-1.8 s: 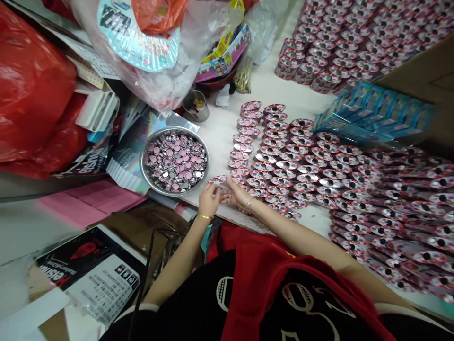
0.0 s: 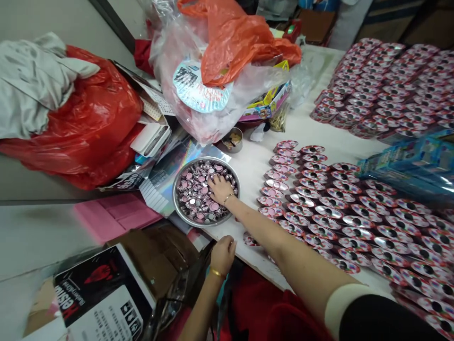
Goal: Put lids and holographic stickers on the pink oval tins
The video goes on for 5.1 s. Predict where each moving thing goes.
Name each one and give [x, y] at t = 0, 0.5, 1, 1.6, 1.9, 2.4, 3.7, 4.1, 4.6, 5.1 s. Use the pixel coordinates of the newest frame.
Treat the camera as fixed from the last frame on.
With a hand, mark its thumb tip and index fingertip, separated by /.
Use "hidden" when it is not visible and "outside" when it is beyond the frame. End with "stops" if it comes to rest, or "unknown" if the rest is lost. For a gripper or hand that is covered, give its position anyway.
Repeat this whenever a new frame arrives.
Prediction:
handful of small pink and silver discs: hidden [217, 183] [224, 207] [305, 261] [309, 271] [306, 268] [310, 283] [321, 295] [327, 296] [327, 295]
left hand: [235, 240]/[235, 244] [234, 231]/[235, 234] [231, 215]/[224, 209] [258, 233]/[257, 232] [268, 228]/[265, 230] [269, 225]/[261, 227] [283, 256]/[277, 246] [285, 260]/[282, 259] [283, 251]/[274, 252] [319, 280]/[313, 281]
right hand: [210, 194]/[208, 180] [211, 182]/[212, 182] [223, 193]/[225, 197] [297, 240]/[293, 240] [300, 253]/[296, 257] [298, 248]/[297, 259] [303, 269]/[302, 267] [313, 277]/[309, 276] [320, 266]/[310, 279] [315, 264]/[311, 282]

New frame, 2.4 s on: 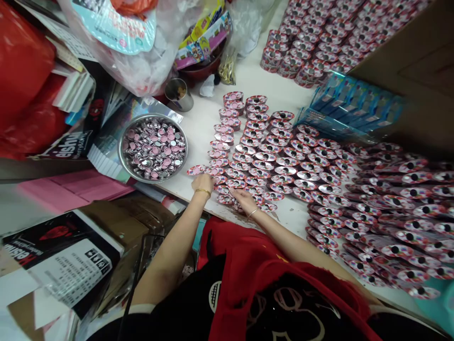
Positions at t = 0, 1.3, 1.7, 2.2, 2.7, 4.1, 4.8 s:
handful of small pink and silver discs: [236, 202] [237, 211] [244, 218] [248, 217] [249, 217] [250, 212] [259, 190]
left hand: [218, 178]/[212, 181] [222, 197]/[218, 191] [226, 201]/[225, 201] [229, 197]/[223, 199] [245, 208]/[242, 210] [243, 199]/[242, 198] [237, 182]/[231, 183]
right hand: [230, 188]/[232, 198] [231, 201]/[234, 202] [238, 206]/[239, 208] [244, 197]/[239, 209] [243, 198]/[240, 211] [245, 198]/[243, 203] [251, 186]/[254, 189]

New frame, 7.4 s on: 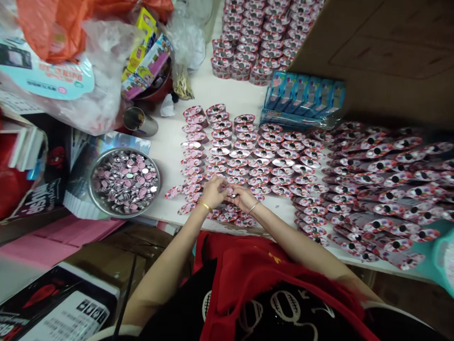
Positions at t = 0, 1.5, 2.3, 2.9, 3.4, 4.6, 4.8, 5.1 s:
handful of small pink and silver discs: [231, 193] [231, 181] [233, 176] [228, 160] hidden hidden hidden hidden
left hand: [228, 187]/[226, 185] [227, 176]/[227, 173] [217, 159]/[211, 161] [217, 151]/[216, 151] [219, 154]/[212, 150] [139, 213]/[145, 214] [127, 203]/[130, 199] [120, 197]/[121, 194]
right hand: [230, 193]/[226, 186] [234, 167]/[227, 173] [243, 160]/[229, 167] [225, 156]/[225, 152] [218, 160]/[220, 155] [126, 179]/[127, 180] [122, 174]/[122, 178] [122, 175]/[121, 178]

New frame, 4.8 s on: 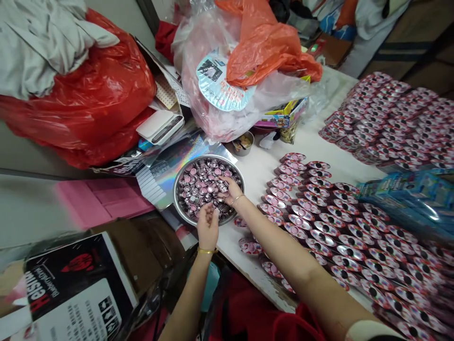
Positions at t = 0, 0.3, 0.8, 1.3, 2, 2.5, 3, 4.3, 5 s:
handful of small pink and silver discs: [222, 188] [226, 192] [290, 230] [341, 233] [344, 219] [348, 213] [346, 211] [342, 199] [352, 205]
left hand: [218, 209]/[214, 204] [219, 201]/[214, 197] [286, 223]/[283, 219] [316, 195]/[317, 195] [313, 193]/[304, 191] [319, 185]/[317, 184] [315, 184]/[306, 182] [344, 194]/[334, 192] [323, 170]/[313, 167]
right hand: [219, 177]/[216, 180] [223, 179]/[219, 181] [293, 219]/[283, 220] [342, 223]/[331, 218] [342, 209]/[335, 210] [353, 201]/[342, 202] [348, 201]/[338, 199] [338, 196]/[340, 188] [364, 192]/[349, 189]

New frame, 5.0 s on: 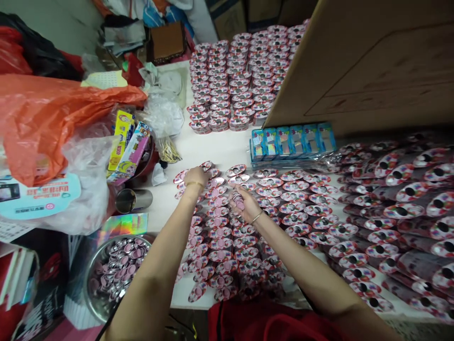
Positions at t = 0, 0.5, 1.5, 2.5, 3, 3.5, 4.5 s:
handful of small pink and silver discs: [238, 201] [236, 197] [243, 192] [256, 189] [257, 193] [257, 195] [263, 205]
left hand: [213, 174]/[206, 176] [232, 196]/[233, 197] [237, 188]/[234, 184] [237, 168]/[231, 159] [242, 180]/[239, 182] unknown
right hand: [236, 185]/[232, 184] [236, 179]/[232, 185] [244, 178]/[244, 181] [258, 182]/[256, 182] [255, 186]/[254, 187] [257, 190]/[254, 189] [262, 196]/[258, 197]

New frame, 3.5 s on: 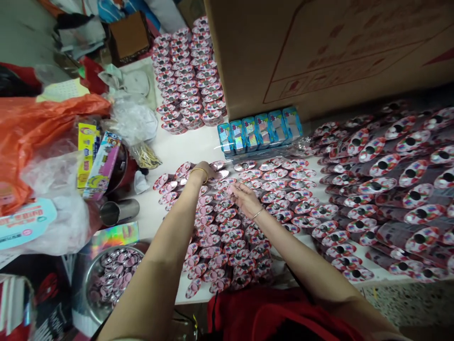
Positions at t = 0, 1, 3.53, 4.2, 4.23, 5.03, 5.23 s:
handful of small pink and silver discs: [233, 192] [240, 201] hidden hidden hidden hidden hidden
handful of small pink and silver discs: hidden hidden hidden [141, 266] [141, 268] [168, 292] [208, 273]
right hand: [231, 187]/[231, 186] [238, 192]/[235, 193] [138, 288]/[128, 270] [141, 271]/[140, 267] [138, 273]/[138, 269] [158, 277]/[158, 284] [199, 259]/[200, 261]

